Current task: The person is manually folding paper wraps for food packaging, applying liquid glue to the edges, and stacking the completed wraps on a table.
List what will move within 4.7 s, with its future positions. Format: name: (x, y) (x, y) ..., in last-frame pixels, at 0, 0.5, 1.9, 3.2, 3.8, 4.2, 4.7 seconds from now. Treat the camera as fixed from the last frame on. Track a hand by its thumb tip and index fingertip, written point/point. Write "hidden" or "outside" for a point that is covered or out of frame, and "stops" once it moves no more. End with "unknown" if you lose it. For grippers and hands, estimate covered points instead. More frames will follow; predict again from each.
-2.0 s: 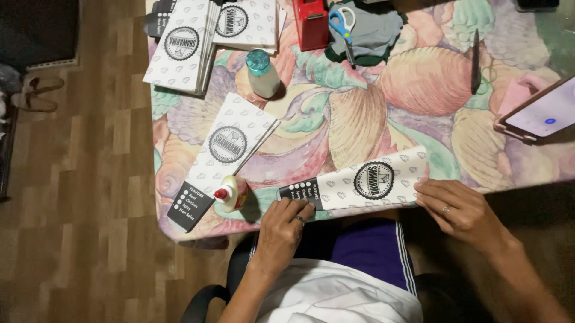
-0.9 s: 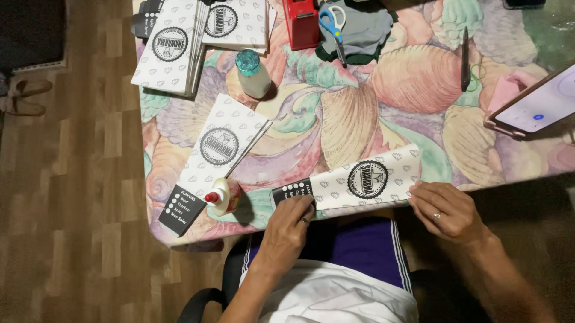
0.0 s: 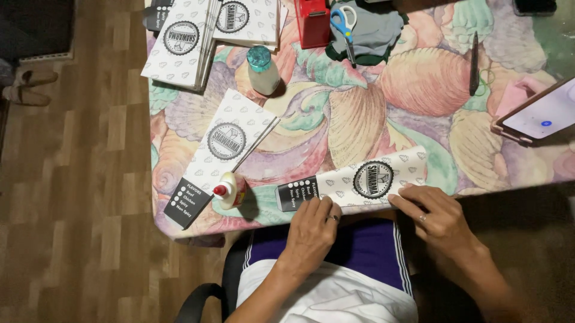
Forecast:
left hand: (332, 210)/(334, 205) (335, 212)/(339, 201) (337, 220)/(342, 199) (346, 221)/(358, 199) (343, 220)/(358, 198) stops
right hand: (412, 205)/(392, 198) (405, 203)/(388, 200) (393, 211)/(382, 201) (356, 184)/(347, 166) (364, 196)/(367, 156) (401, 171)/(397, 143) (368, 182)/(368, 150)

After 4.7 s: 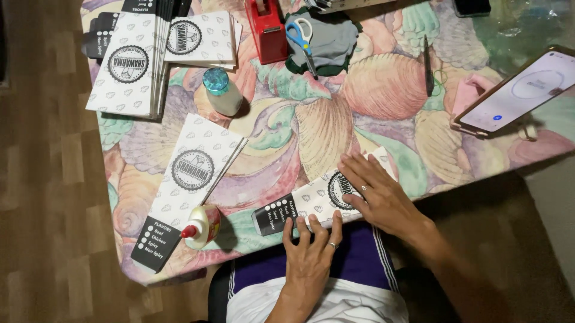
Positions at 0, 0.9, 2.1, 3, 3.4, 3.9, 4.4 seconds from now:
left hand: (323, 237)/(338, 213) (325, 195)/(315, 180) (298, 221)/(293, 202) (306, 226)/(303, 209) (306, 226)/(302, 210) (295, 220)/(293, 200) (275, 235)/(271, 204)
right hand: (343, 195)/(339, 165) (338, 215)/(334, 166) (342, 215)/(338, 166) (334, 219)/(328, 206) (392, 199)/(390, 191) (324, 214)/(324, 181) (357, 210)/(369, 157)

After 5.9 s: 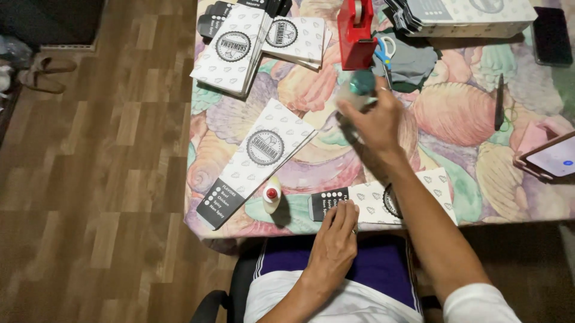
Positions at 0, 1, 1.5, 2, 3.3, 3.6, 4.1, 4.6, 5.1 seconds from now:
bunch of folded shawarma paper wraps: (379, 201) (381, 204) (385, 201) (386, 200) (391, 203) (393, 202) (491, 256) (479, 232) (432, 204)
bottle with teal cap: (357, 92) (413, 178) (326, 193) (489, 151) (493, 98) stops
single folded shawarma paper wrap: hidden hidden hidden hidden hidden hidden (404, 143) (395, 147) (425, 148)
left hand: (348, 228)/(354, 205) (371, 238)/(385, 217) (372, 244)/(383, 238) (369, 239)/(385, 216) (371, 194)/(361, 190) (380, 198)/(369, 192) (341, 139)/(347, 126) (374, 170)/(359, 170) (412, 211)/(403, 210)
right hand: (340, 103)/(358, 80) (401, 192)/(415, 167) (321, 216)/(319, 178) (468, 157)/(497, 149) (402, 191)/(403, 184) (397, 188)/(403, 183) (523, 319)/(508, 279) (507, 247)/(496, 234) (432, 205)/(433, 198)

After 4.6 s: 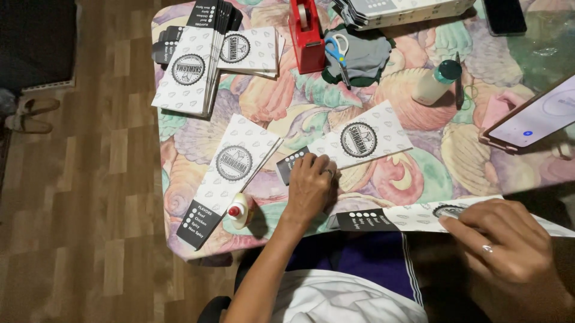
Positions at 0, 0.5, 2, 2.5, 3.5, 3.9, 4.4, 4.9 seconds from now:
bunch of folded shawarma paper wraps: (431, 218) (392, 196) (417, 233) (387, 212) (422, 240) (409, 236) (378, 202) (379, 205)
single folded shawarma paper wrap: hidden hidden hidden hidden (358, 129) (347, 133) stops
left hand: (339, 168)/(327, 170) (374, 205)/(367, 204) (329, 160)/(326, 162) (359, 203)/(368, 200) (309, 121)/(318, 114) (335, 156)/(329, 155) (363, 193)/(360, 189) (371, 202)/(360, 196)
right hand: (458, 230)/(445, 219) (391, 196)/(391, 189) (456, 246)/(436, 236) (392, 194)/(391, 193) (436, 275)/(428, 267) (428, 234)/(429, 225) (382, 192)/(379, 175) (380, 194)/(392, 188)

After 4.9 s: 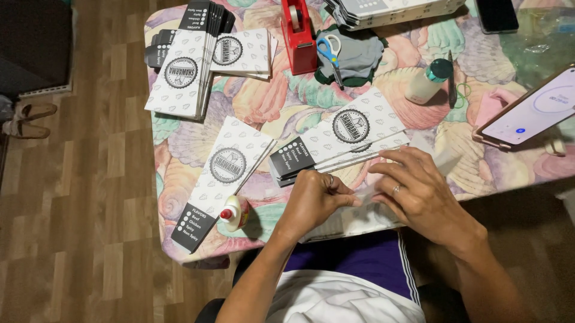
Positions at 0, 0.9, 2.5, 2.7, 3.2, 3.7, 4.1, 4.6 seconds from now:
bunch of folded shawarma paper wraps: (370, 206) (401, 227) hidden (391, 151) (339, 140) stops
left hand: (363, 203)/(351, 197) (339, 167)/(317, 167) (313, 138)/(315, 136) (321, 169)/(314, 165) (322, 173)/(303, 195) (319, 176)/(308, 135) (323, 172)/(308, 139) (328, 177)/(321, 143)
right hand: (371, 196)/(383, 189) (423, 222)/(410, 218) unknown

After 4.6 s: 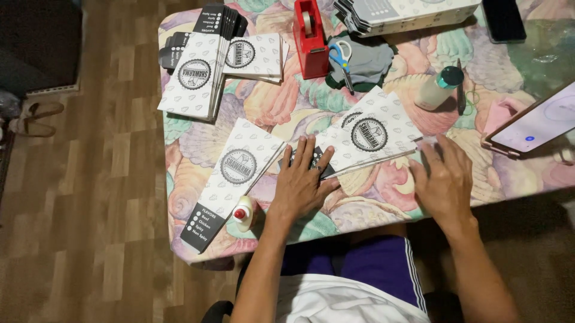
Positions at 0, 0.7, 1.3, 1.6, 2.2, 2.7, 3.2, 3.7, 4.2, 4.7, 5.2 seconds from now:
bunch of folded shawarma paper wraps: (352, 143) (350, 152) (355, 148) (351, 150) (349, 156) (405, 120) (385, 145) (257, 161) (240, 186) (241, 154) (385, 116)
small stack of shawarma paper wraps: (229, 182) (229, 182) (229, 182) (229, 182) (229, 182) (229, 182) (229, 182) (229, 182) (229, 182) (240, 159) (385, 123)
white glue bottle with red cap: (244, 213) (244, 213) (244, 213) (244, 213) (244, 213) (244, 213) (244, 213) (249, 216) (246, 234) (234, 220) (211, 194)
left hand: (339, 181)/(332, 147) (326, 181)/(326, 135) (336, 169)/(328, 139) (331, 174)/(318, 144) (329, 179)/(312, 147) (368, 184)/(312, 149) (342, 190)/(338, 169) (264, 224)/(228, 219) (235, 246)/(227, 230) (232, 233)/(222, 215) (246, 205)/(206, 213)
right hand: (411, 165)/(417, 144) (381, 174)/(339, 123) (339, 169)/(341, 135) (371, 151)/(376, 118) (362, 152)/(359, 133) (412, 151)/(425, 138) (401, 152)/(389, 151) (277, 131)/(250, 139) (245, 167)/(217, 163) (266, 147)/(259, 138) (380, 138)/(414, 117)

